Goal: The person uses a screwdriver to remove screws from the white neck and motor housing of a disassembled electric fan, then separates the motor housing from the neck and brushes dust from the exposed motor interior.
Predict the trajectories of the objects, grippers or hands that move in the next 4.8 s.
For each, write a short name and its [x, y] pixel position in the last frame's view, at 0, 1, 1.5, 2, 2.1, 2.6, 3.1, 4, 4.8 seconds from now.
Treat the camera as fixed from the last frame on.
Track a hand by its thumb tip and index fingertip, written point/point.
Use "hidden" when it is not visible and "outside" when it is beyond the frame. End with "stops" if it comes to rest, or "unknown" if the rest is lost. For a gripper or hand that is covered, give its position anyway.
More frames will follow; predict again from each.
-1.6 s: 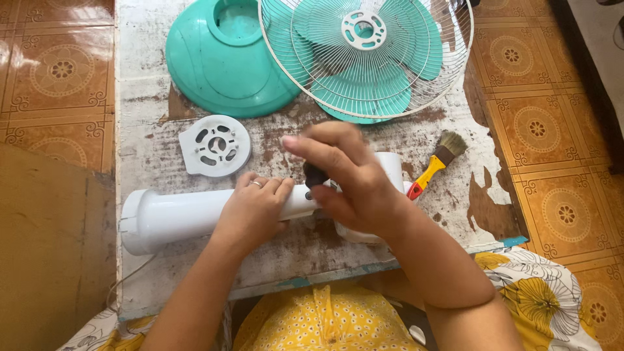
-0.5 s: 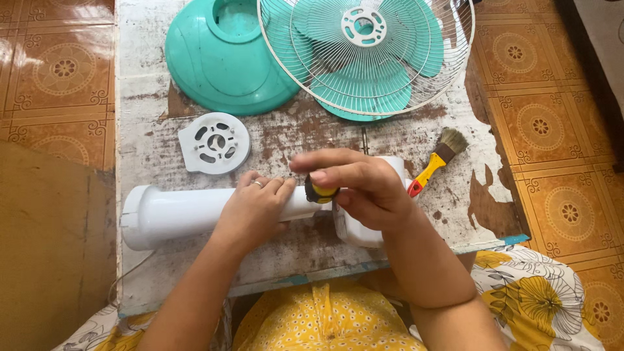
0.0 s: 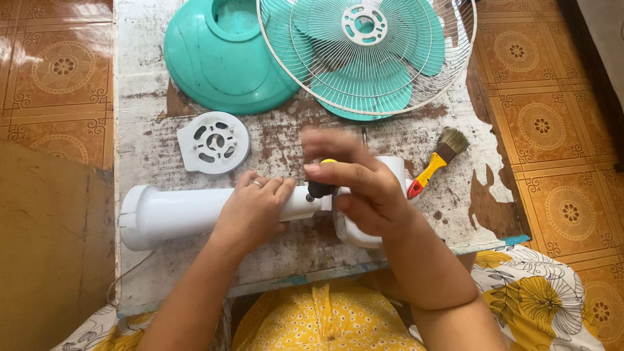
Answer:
black and yellow screwdriver: [321, 185] [326, 184] [323, 177] [328, 167] [327, 170] [327, 181] [320, 175] [328, 171] [339, 176]
white fan neck with motor housing: [293, 202] [292, 200] [238, 211] [238, 211] [238, 211] [238, 211] [238, 211] [295, 203] [294, 205]
left hand: [282, 229]/[290, 183] [302, 228]/[305, 173] [314, 197]/[318, 187] [318, 199]/[316, 184] [318, 196]/[311, 184] [314, 194]/[313, 183] [315, 196]/[315, 180] [279, 221]/[288, 189] [276, 227]/[290, 191]
right hand: [322, 211]/[319, 170] [336, 214]/[336, 177] [317, 211]/[329, 165] [312, 195]/[338, 153] [316, 205]/[339, 157] [312, 208]/[322, 163] [305, 206]/[315, 159] [308, 192]/[334, 164] [317, 198]/[336, 159]

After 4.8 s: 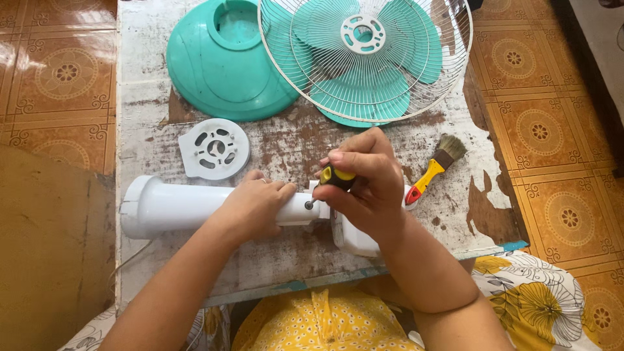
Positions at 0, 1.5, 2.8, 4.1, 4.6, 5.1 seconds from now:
black and yellow screwdriver: [335, 177] [329, 200] hidden [306, 203] [317, 197] [325, 179]
right hand: [314, 199]/[333, 161] [295, 222]/[327, 181] [325, 220]/[316, 202] [321, 225]/[314, 194] [317, 206]/[306, 199] [294, 198]/[328, 162]

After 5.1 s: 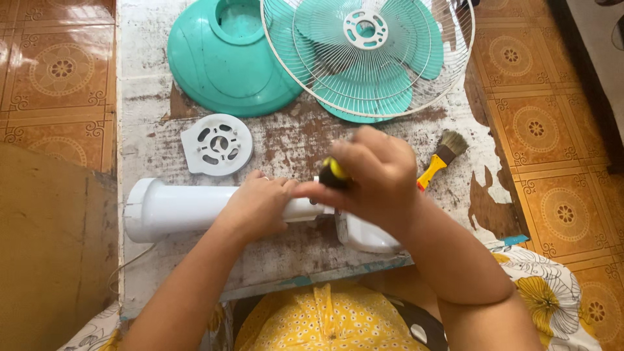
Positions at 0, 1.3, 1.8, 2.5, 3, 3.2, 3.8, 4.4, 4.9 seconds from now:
black and yellow screwdriver: [333, 174] [340, 173] [333, 197] [337, 194] [349, 183] [344, 188] [350, 173] [330, 193] [346, 181]
right hand: [302, 193]/[337, 157] [338, 174]/[350, 159] [351, 207]/[327, 195] [355, 209]/[326, 190] [323, 200]/[358, 168] [329, 205]/[346, 168] [325, 191]/[357, 161] [347, 199]/[327, 173] [330, 201]/[358, 161]

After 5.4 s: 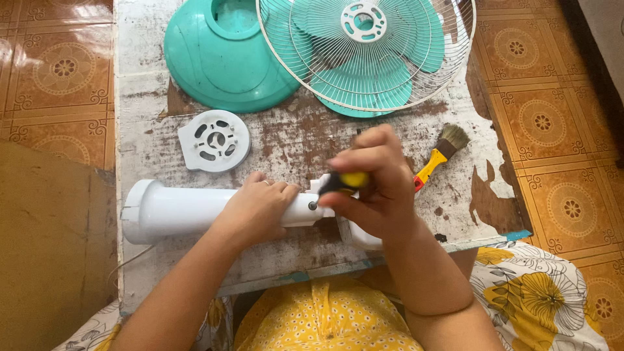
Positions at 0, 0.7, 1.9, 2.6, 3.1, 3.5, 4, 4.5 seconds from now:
black and yellow screwdriver: [342, 182] [340, 182] [320, 198] [327, 191] [323, 182] [322, 189] [329, 197] [326, 198]
white fan neck with motor housing: [295, 209] [294, 209] [293, 209] [236, 209] stops
left hand: [280, 231]/[293, 195] [281, 230]/[289, 195] [282, 231]/[287, 197] [319, 215]/[316, 201] [319, 213]/[322, 206] [317, 209]/[315, 200] [316, 208]/[312, 198] [316, 213]/[315, 198]
right hand: [325, 202]/[341, 169] [331, 204]/[355, 169] [342, 204]/[325, 191] [345, 205]/[340, 184] [341, 196]/[328, 167] [333, 225]/[336, 176] [306, 229]/[329, 175] [302, 233]/[323, 182]

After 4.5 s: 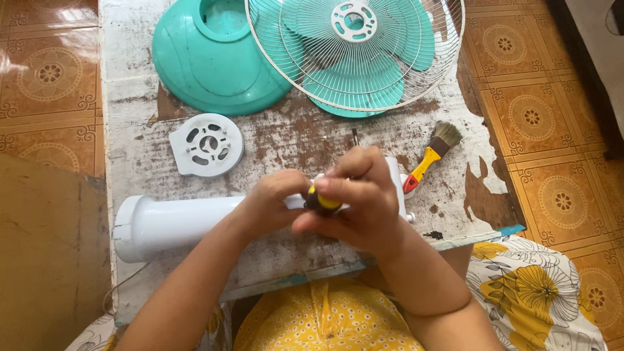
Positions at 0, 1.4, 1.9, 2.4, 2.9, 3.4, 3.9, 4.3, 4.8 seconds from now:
black and yellow screwdriver: [322, 199] [329, 207] [322, 199] [327, 198] [331, 188] [369, 179] [444, 207] [425, 238] [415, 227]
white fan neck with motor housing: [229, 214] [229, 214] [229, 214] [229, 214] [290, 204] [297, 195] [302, 196] [320, 195] [320, 202]
left hand: [313, 214]/[311, 199] [313, 210]/[317, 198] [313, 208]/[316, 196] [306, 193]/[310, 170] [304, 192]/[309, 184] [300, 210]/[305, 198] [299, 216]/[304, 188] [294, 211]/[301, 176] [294, 217]/[301, 177]
right hand: [298, 234]/[317, 184] [342, 231]/[324, 202] [339, 244]/[319, 186] [307, 216]/[320, 180] [319, 209]/[340, 164] [355, 195]/[409, 152] [424, 233]/[456, 205] [371, 263]/[404, 223] [364, 245]/[398, 209]

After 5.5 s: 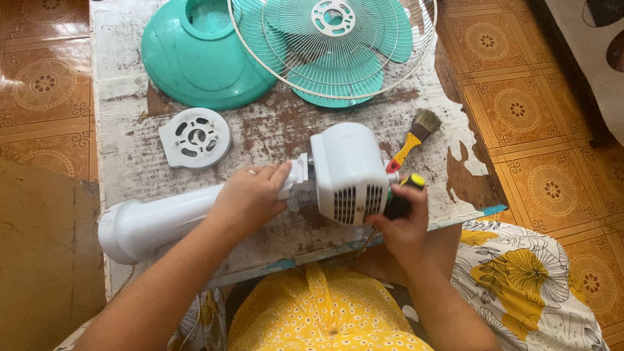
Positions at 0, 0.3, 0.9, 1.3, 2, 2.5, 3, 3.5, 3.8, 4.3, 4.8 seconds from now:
black and yellow screwdriver: [398, 203] [405, 161] [375, 104] [339, 82] [331, 88] [369, 118] [382, 138] [348, 181] [344, 180] [349, 176] hidden
white fan neck with motor housing: [290, 176] [283, 171] [277, 155] [272, 153] [264, 156] [275, 167] [281, 177] [283, 175] [285, 174] [286, 181] [293, 180]
left hand: [283, 201]/[286, 164] [282, 186]/[287, 158] [276, 182]/[283, 167] [274, 176]/[276, 151] [275, 189]/[281, 168] [273, 188]/[281, 167] [273, 197]/[281, 181] [276, 203]/[280, 174] [281, 204]/[282, 177] [288, 205]/[289, 186] [293, 208]/[290, 185]
right hand: [363, 219]/[393, 189] [382, 164]/[402, 139] [335, 106]/[349, 77] [302, 81]/[315, 69] [297, 90]/[304, 73] [345, 125]/[345, 104] [363, 134]/[367, 116] [322, 200]/[330, 178] [312, 201]/[330, 168] [316, 196]/[334, 163] [314, 197]/[336, 151]

